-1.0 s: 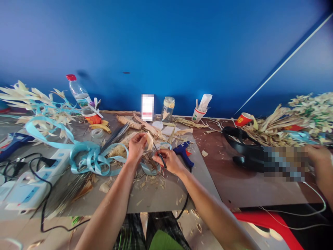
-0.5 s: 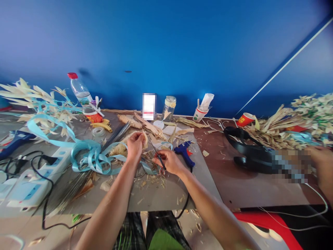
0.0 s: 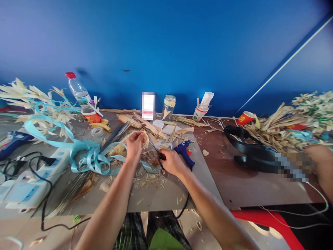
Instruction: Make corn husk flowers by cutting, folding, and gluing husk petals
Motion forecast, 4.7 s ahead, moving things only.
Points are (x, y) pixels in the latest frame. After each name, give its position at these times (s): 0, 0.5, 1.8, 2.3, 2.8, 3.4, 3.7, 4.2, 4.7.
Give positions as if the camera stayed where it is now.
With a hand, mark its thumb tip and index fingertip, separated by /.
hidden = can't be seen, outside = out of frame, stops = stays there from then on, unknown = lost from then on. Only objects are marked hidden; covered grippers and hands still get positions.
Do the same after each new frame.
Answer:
black-handled scissors: (158, 154) (158, 154) (157, 154) (158, 153) (157, 155) (157, 155) (161, 153) (172, 145) (172, 144)
small pale corn husk piece: (145, 139) (144, 139) (141, 138) (141, 137) (141, 138) (140, 139) (146, 139) (160, 146) (162, 147)
left hand: (145, 133)/(145, 134) (144, 133)/(144, 134) (142, 133)/(142, 135) (141, 134)/(141, 135) (140, 135)/(140, 135) (139, 135)/(138, 137) (142, 135)/(141, 136) (157, 139)/(155, 141) (160, 142)/(157, 144)
right hand: (156, 158)/(157, 158) (157, 159)/(157, 157) (156, 161)/(159, 159) (157, 159)/(159, 157) (156, 161)/(158, 158) (154, 162)/(157, 160) (154, 157)/(156, 155) (165, 145)/(166, 142) (164, 148)/(166, 142)

